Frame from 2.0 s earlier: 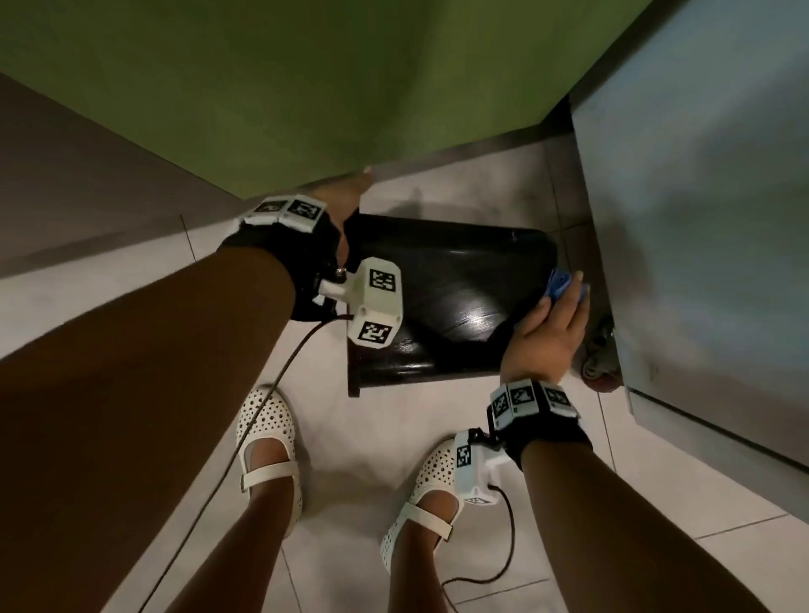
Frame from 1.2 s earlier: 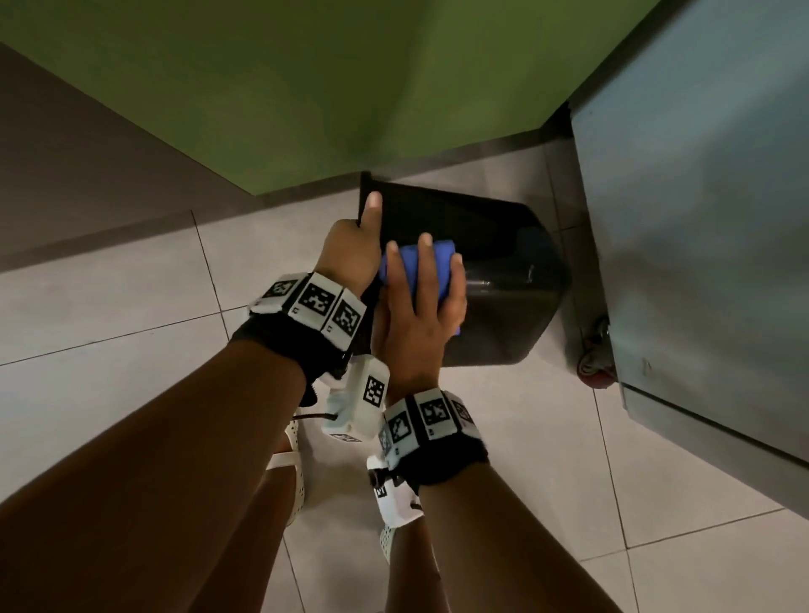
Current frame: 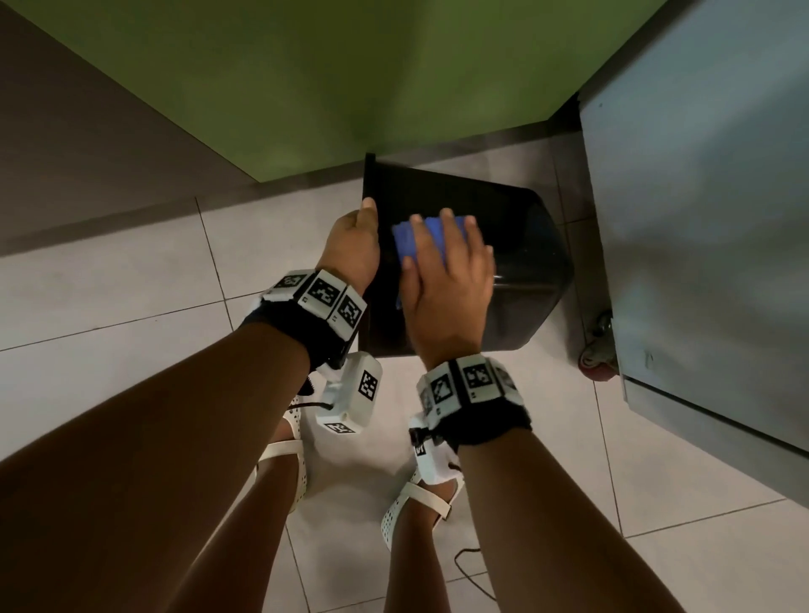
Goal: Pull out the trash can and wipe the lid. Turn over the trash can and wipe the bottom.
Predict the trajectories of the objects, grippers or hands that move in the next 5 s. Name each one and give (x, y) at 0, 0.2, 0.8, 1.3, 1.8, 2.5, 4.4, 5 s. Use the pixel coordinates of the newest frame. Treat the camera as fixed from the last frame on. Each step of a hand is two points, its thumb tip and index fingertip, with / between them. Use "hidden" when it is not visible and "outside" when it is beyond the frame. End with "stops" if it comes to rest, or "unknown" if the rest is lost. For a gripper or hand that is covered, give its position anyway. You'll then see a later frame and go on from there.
black plastic trash can: (460, 262) (455, 263) (460, 261) (457, 267) (454, 273) (447, 275) (451, 250) (439, 249)
blue cloth: (432, 246) (517, 243) (441, 248) (571, 252) (554, 297) (469, 250) (522, 334) (543, 287)
left hand: (367, 193)/(395, 224) (370, 198)/(389, 235) (373, 201)/(392, 229) (369, 225)/(387, 244) (367, 283)/(382, 286) (365, 234)/(379, 251) (357, 229)/(403, 255) (352, 222)/(371, 216)
right hand: (409, 255)/(419, 221) (508, 243)/(518, 224) (409, 258)/(425, 227) (572, 250)/(572, 250) (562, 297)/(554, 291) (445, 267)/(459, 227) (524, 302)/(516, 283) (559, 264)/(568, 245)

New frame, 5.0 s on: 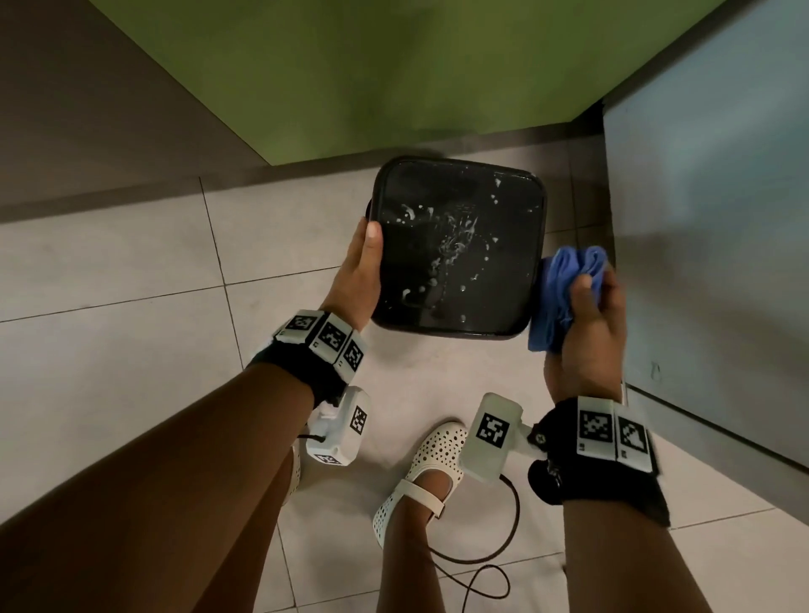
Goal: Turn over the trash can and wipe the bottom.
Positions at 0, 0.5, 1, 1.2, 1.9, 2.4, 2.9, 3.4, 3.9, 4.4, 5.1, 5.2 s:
black plastic trash can: (458, 248) (455, 246) (454, 246) (460, 246) (459, 245) (457, 242) (457, 249) (461, 253) (468, 244) (447, 249) stops
blue cloth: (562, 293) (518, 219) (515, 187) (388, 192) (409, 167) (477, 154) (521, 166) (506, 159) (519, 174) (434, 151) (461, 164) (526, 193)
left hand: (371, 214)/(388, 208) (375, 223)/(383, 206) (380, 221)/(378, 201) (378, 226)/(398, 219) (378, 228)/(367, 196) (379, 223)/(368, 192) (390, 250)/(371, 219) (444, 168)/(443, 158) (389, 200)/(386, 193) (382, 164)/(396, 162) (372, 160)/(389, 156) (372, 161)/(389, 157)
right hand: (584, 271)/(590, 252) (545, 210)/(564, 152) (492, 199)/(506, 142) (374, 216)/(372, 158) (398, 186)/(398, 137) (460, 179)/(468, 122) (505, 174)/(520, 128) (479, 170)/(504, 120) (496, 169)/(511, 145) (421, 166)/(425, 121) (441, 187)/(460, 128) (482, 196)/(537, 149)

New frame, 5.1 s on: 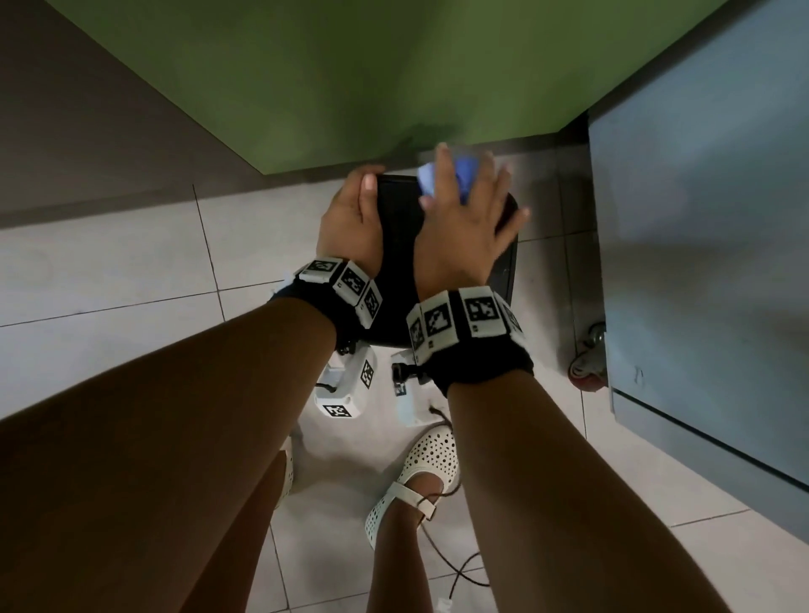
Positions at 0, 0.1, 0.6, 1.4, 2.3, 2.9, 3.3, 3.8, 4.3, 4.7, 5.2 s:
black plastic trash can: (431, 260) (430, 260) (477, 257) (486, 255) (457, 246) (458, 244) (462, 238) (454, 255) (442, 254) (454, 258) (445, 255)
blue cloth: (449, 178) (512, 207) (488, 161) (579, 209) (503, 157) (532, 226) (515, 172) (499, 194) (415, 155) (528, 203) (447, 172)
left hand: (363, 175)/(380, 170) (363, 176)/(380, 171) (396, 228)/(388, 229) (440, 192)/(441, 165) (398, 207)/(367, 173) (410, 166)/(411, 154) (414, 168)/(415, 154) (372, 239)/(364, 246) (387, 170)/(396, 153) (385, 169)/(396, 152) (394, 174)/(405, 156)
right hand: (430, 201)/(448, 144) (470, 209)/(522, 164) (473, 169)/(499, 110) (563, 210)/(591, 172) (495, 186)/(492, 125) (518, 241)/(549, 195) (500, 182)/(535, 137) (496, 211)/(515, 159) (403, 167)/(418, 115) (512, 215)/(544, 172) (441, 189)/(455, 128)

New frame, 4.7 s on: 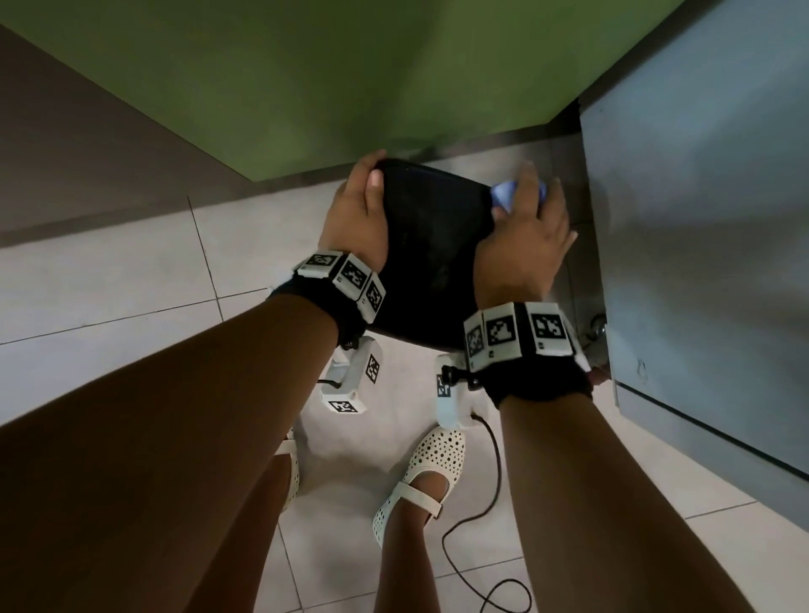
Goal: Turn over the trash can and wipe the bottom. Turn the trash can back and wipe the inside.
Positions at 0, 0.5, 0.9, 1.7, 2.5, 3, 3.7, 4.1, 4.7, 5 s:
black plastic trash can: (445, 255) (436, 252) (439, 252) (442, 251) (439, 257) (443, 262) (474, 282) (480, 263) (440, 319) (430, 323)
blue cloth: (516, 197) (432, 169) (498, 247) (414, 290) (552, 246) (537, 287) (557, 363) (511, 389) (561, 329) (591, 293)
left hand: (371, 170)/(382, 152) (380, 175)/(391, 156) (377, 170)/(389, 148) (380, 172)/(397, 151) (386, 165)/(410, 189) (402, 158)/(405, 232) (431, 358)/(394, 287) (395, 371)/(374, 301) (346, 373)/(349, 372) (325, 253)/(336, 243)
right hand: (500, 209)/(530, 164) (427, 187)/(439, 125) (494, 275)/(508, 210) (421, 316)/(408, 256) (567, 206)/(560, 222) (543, 279)/(551, 268) (555, 329)/(539, 330) (528, 351)/(517, 381) (508, 352)/(508, 354) (587, 278)/(612, 260)

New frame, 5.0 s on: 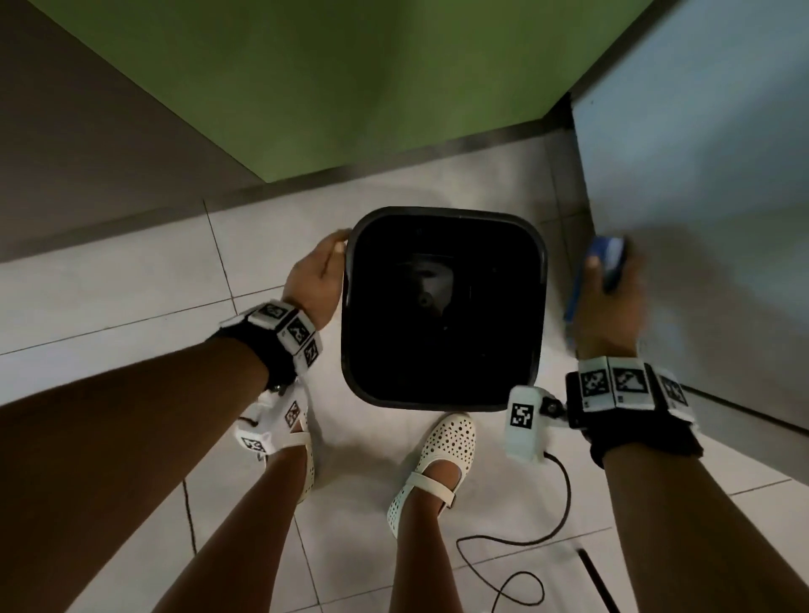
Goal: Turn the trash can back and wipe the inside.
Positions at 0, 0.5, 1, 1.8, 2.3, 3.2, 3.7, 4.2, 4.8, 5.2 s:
black plastic trash can: (444, 307) (438, 305) (441, 302) (451, 299) (448, 301) (462, 296) (441, 293) (442, 294) (458, 289) (442, 302)
blue cloth: (597, 272) (412, 190) (509, 205) (507, 182) (507, 195) (565, 250) (497, 196) (455, 170) (572, 235) (502, 197)
left hand: (345, 243)/(353, 236) (375, 194)/(386, 211) (378, 194)/(376, 230) (376, 191)/(378, 224) (456, 203)/(442, 197) (441, 198)/(434, 207) (412, 194)/(404, 189) (423, 191)/(421, 196) (401, 197)/(402, 189) (461, 196)/(451, 202)
right hand: (592, 257)/(615, 241) (391, 201)/(412, 195) (514, 186)/(526, 187) (527, 184)/(546, 146) (511, 185)/(525, 169) (545, 252)/(569, 229) (479, 216)/(484, 183) (434, 195)/(434, 164) (555, 247)/(558, 219) (482, 204)/(488, 185)

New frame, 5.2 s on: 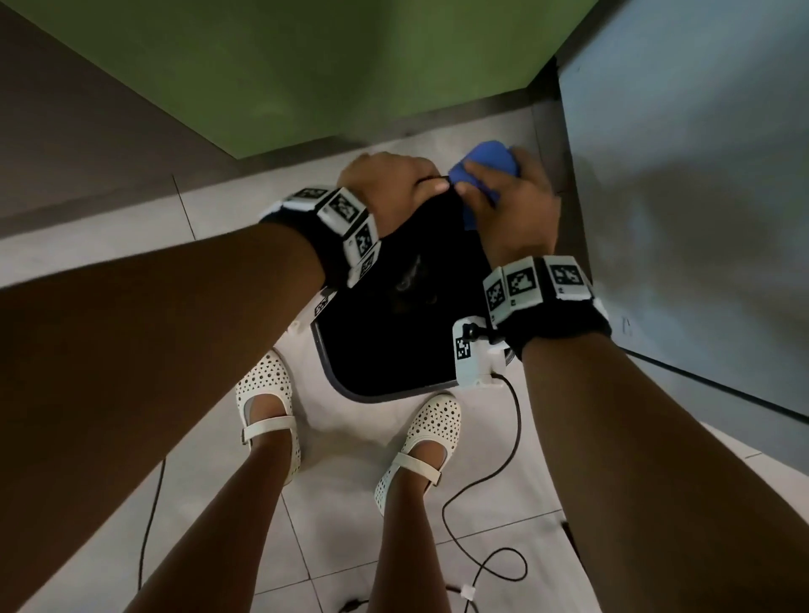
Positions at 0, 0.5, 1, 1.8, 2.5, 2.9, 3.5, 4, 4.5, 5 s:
black plastic trash can: (423, 286) (420, 285) (415, 286) (435, 280) (416, 276) (426, 282) (435, 285) (450, 286) (432, 274) (426, 278)
blue cloth: (484, 174) (483, 177) (509, 220) (525, 219) (482, 175) (533, 210) (480, 153) (465, 153) (470, 167) (471, 173)
left hand: (441, 174)/(433, 180) (438, 186)/(432, 185) (445, 181)/(431, 186) (396, 167)/(391, 177) (443, 162)/(427, 166) (420, 170)/(406, 179) (418, 181)/(417, 180) (416, 193)/(408, 189) (390, 177)/(386, 161) (379, 168)/(384, 180)
right hand: (463, 182)/(471, 162) (454, 183)/(465, 158) (495, 214)/(507, 187) (504, 229)/(506, 212) (448, 207)/(451, 189) (511, 213)/(522, 183) (455, 184)/(462, 155) (440, 175)/(441, 138) (450, 188)/(449, 157) (447, 202)/(453, 166)

